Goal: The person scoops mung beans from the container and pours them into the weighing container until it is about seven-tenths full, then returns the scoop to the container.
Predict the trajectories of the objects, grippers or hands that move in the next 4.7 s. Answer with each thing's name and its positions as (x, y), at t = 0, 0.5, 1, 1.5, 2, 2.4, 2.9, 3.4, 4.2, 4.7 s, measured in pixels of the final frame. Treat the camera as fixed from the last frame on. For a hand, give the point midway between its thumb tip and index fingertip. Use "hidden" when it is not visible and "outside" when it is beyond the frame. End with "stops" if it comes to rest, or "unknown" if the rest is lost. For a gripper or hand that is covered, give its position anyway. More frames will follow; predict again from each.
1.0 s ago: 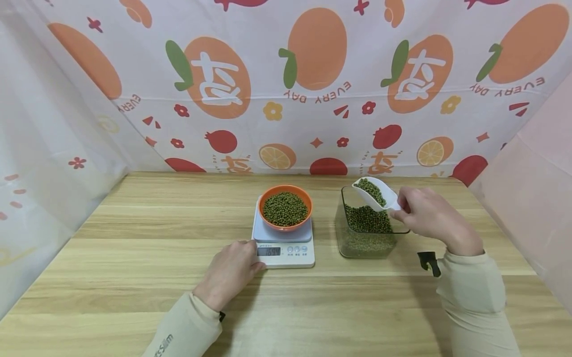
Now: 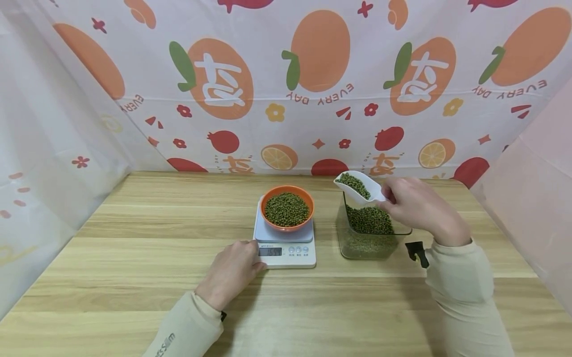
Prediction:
white plastic scoop: (359, 188) (342, 185) (327, 184) (315, 189) (311, 192) (309, 194) (308, 193) (314, 192) stops
right hand: (367, 205) (352, 198) (339, 195) (325, 197) (317, 196) (314, 195) (313, 192) (318, 191) (317, 185) (316, 186)

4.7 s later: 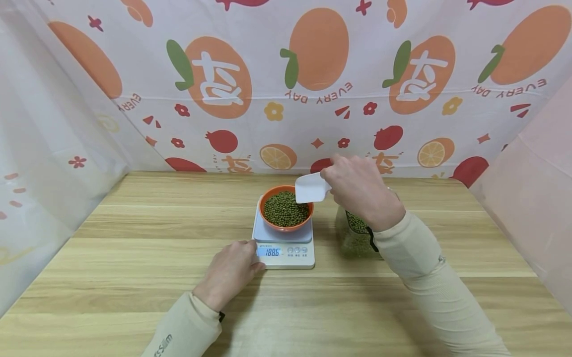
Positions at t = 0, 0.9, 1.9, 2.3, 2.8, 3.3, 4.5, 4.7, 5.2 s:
white plastic scoop: (312, 188) (313, 189) (332, 187) (338, 191) (346, 194) (363, 193) (365, 203) (364, 207) (364, 212)
right hand: (315, 185) (319, 186) (340, 192) (346, 197) (353, 201) (372, 202) (368, 211) (366, 213) (366, 220)

